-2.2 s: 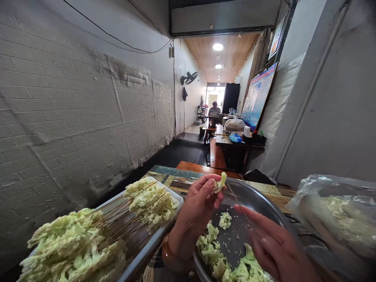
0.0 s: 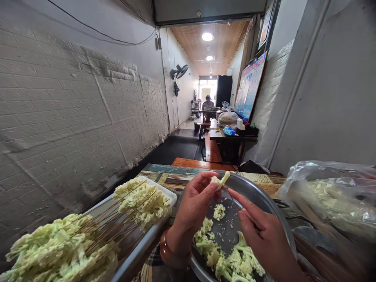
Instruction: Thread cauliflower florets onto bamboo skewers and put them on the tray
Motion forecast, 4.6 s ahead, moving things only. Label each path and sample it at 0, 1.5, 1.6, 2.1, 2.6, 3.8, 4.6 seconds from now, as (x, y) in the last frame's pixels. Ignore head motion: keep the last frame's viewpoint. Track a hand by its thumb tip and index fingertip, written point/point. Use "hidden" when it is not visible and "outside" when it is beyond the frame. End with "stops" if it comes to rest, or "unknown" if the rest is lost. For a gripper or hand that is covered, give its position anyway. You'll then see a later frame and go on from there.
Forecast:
bamboo skewer: (244, 211) (247, 212) (247, 212) (248, 209) (240, 213) (250, 218) (277, 217)
long-stemmed cauliflower floret: (220, 181) (220, 184) (220, 184) (220, 183) (217, 184) (228, 197) (250, 193)
left hand: (219, 182)/(219, 177) (222, 188)/(219, 189) (222, 188)/(220, 188) (225, 188)/(221, 185) (221, 186)/(219, 184) (236, 200)/(230, 203) unknown
right hand: (239, 212)/(227, 192) (241, 210)/(228, 194) (240, 210)/(227, 193) (237, 203)/(227, 189) (232, 209)/(223, 196) (235, 207)/(234, 211) (257, 202)/(255, 204)

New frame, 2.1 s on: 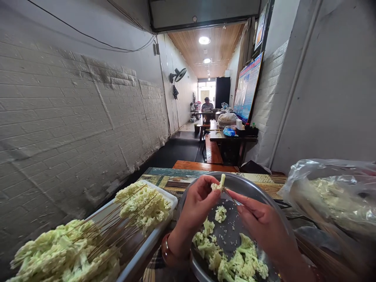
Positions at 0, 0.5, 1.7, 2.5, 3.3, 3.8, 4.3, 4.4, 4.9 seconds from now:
bamboo skewer: (247, 210) (239, 214) (250, 219) (275, 217) (285, 202) (261, 225) (247, 227) (247, 226) (243, 219)
long-stemmed cauliflower floret: (219, 185) (216, 185) (227, 199) (248, 194) (265, 182) (243, 185) (226, 193) (226, 193) (223, 195)
round cauliflower floret: (221, 214) (221, 214) hidden hidden (233, 196) (235, 204) (230, 207) (230, 207) (230, 211)
left hand: (223, 190)/(220, 186) (219, 188)/(218, 186) (235, 201)/(229, 205) unknown
right hand: (236, 204)/(226, 191) (231, 210)/(223, 198) (234, 208)/(234, 212) (256, 202)/(254, 205) (274, 193)/(264, 190) (248, 198)/(244, 193) (236, 208)/(232, 199) stops

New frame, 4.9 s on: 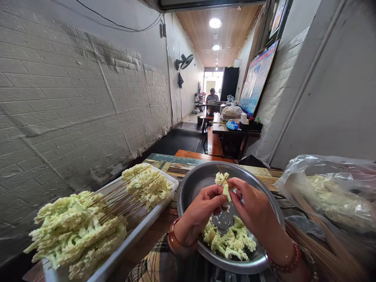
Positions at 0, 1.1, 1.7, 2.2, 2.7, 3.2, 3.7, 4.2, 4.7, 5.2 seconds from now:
bamboo skewer: (238, 200) (243, 200) (246, 206) (249, 211) (249, 216) (243, 215) (245, 209) (235, 202) (231, 216) (230, 215)
long-stemmed cauliflower floret: (222, 179) (228, 175) (229, 175) (230, 175) (227, 176) (222, 178) (227, 174) (217, 185) (211, 189) (210, 191)
round cauliflower floret: (226, 194) (232, 185) (231, 188) (231, 191) (228, 191) (220, 191) (215, 187) (206, 179) (203, 178) (201, 177)
small cauliflower piece: hidden hidden (214, 191) (217, 191) (219, 208) stops
left hand: (232, 198)/(226, 201) (231, 199)/(225, 205) (220, 192)/(222, 189) (219, 190)/(216, 192) (225, 198)/(227, 196) (223, 196)/(225, 188) (218, 190)/(218, 180) (208, 183)/(206, 173) (201, 181)/(199, 175) (197, 177)/(195, 180)
right hand: (233, 191)/(228, 183) (238, 188)/(236, 189) unknown

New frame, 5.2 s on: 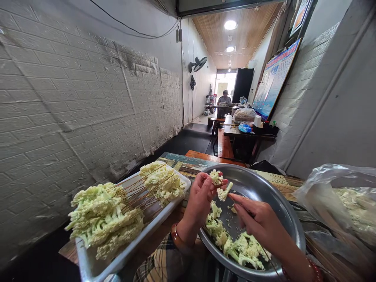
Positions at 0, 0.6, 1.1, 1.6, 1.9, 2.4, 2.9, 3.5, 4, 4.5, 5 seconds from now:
bamboo skewer: (246, 219) (245, 219) (245, 218) (245, 219) (246, 219) (246, 221) (243, 221) (238, 222) (242, 222) (241, 226) (236, 215)
round cauliflower floret: (216, 178) (217, 174) (216, 173) (217, 174) (218, 175) (218, 177) (219, 176) (218, 179) (227, 186) (225, 185) (222, 184)
left hand: (213, 177)/(210, 180) (217, 180)/(214, 180) (214, 179)/(211, 178) (215, 179)/(212, 178) (216, 180)/(214, 179) (216, 183)/(214, 183) (214, 180)/(213, 179) (217, 180)/(215, 191) (227, 189)/(223, 198) (225, 188)/(225, 193) (222, 186)/(220, 193)
right hand: (236, 206)/(225, 197) (235, 206)/(224, 198) (236, 206)/(225, 198) (236, 205)/(227, 198) (239, 206)/(226, 198) (237, 205)/(225, 203) (235, 205)/(225, 203) (233, 209)/(224, 206) (233, 204)/(226, 208) stops

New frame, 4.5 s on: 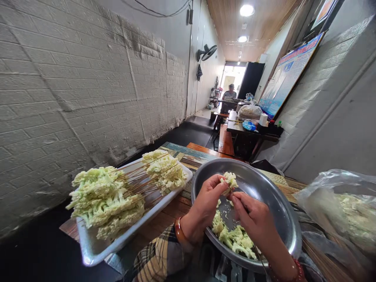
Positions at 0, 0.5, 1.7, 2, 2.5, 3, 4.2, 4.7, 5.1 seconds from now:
bamboo skewer: (244, 221) (239, 210) (259, 212) (273, 205) (290, 212) (302, 213) (265, 208) (261, 218) (263, 219)
long-stemmed cauliflower floret: (230, 186) (227, 184) (247, 192) (258, 184) (272, 184) (282, 183) (259, 180) (250, 184) (251, 184)
round cauliflower floret: (230, 179) (228, 178) (250, 186) (263, 177) (277, 176) (288, 176) (262, 174) (254, 177) (258, 177)
thick-stemmed cauliflower floret: hidden hidden (217, 201) (217, 201) (219, 199) (253, 183) (229, 187) (238, 193) (238, 200)
left hand: (231, 183)/(229, 188) (228, 180)/(224, 187) (226, 190)/(227, 193) (217, 197)/(218, 200) (217, 200)/(223, 196) (259, 189)/(248, 176) (234, 197)/(231, 175) (242, 200)/(240, 182) (246, 203)/(237, 196)
right hand: (234, 199)/(228, 205) (236, 201)/(226, 204) (253, 196)/(244, 205) (264, 189)/(253, 197) (282, 191)/(265, 199) (293, 190)/(279, 204) (253, 191)/(251, 194) (245, 197)/(245, 198) (247, 195)/(249, 197)

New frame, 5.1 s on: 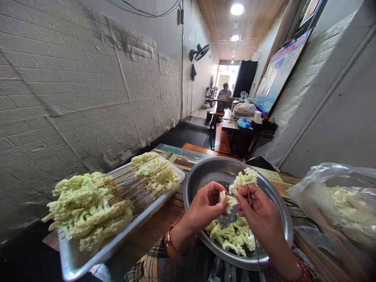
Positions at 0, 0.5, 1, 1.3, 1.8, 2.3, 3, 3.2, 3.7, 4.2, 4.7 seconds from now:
bamboo skewer: (253, 219) (251, 222) (255, 213) (258, 208) (239, 217) (227, 218) (227, 217) stops
long-stemmed cauliflower floret: (241, 183) (242, 185) (241, 184) (241, 184) (225, 196) (216, 204) stops
round cauliflower floret: (248, 176) (248, 178) (245, 178) (243, 177) (228, 187) (217, 194) stops
thick-stemmed cauliflower floret: (228, 201) (227, 197) (221, 190) (214, 187) (205, 180) (197, 178) (198, 179) (196, 178) (198, 179) (197, 179) (201, 181)
left hand: (235, 204)/(227, 197) (237, 206)/(229, 198) (227, 194)/(224, 191) (219, 190)/(218, 179) (208, 181)/(204, 176) (199, 178)/(196, 176) (199, 180)/(195, 177) (199, 179)/(195, 176) (200, 180)/(196, 177) (199, 180)/(195, 177) (203, 182)/(200, 179)

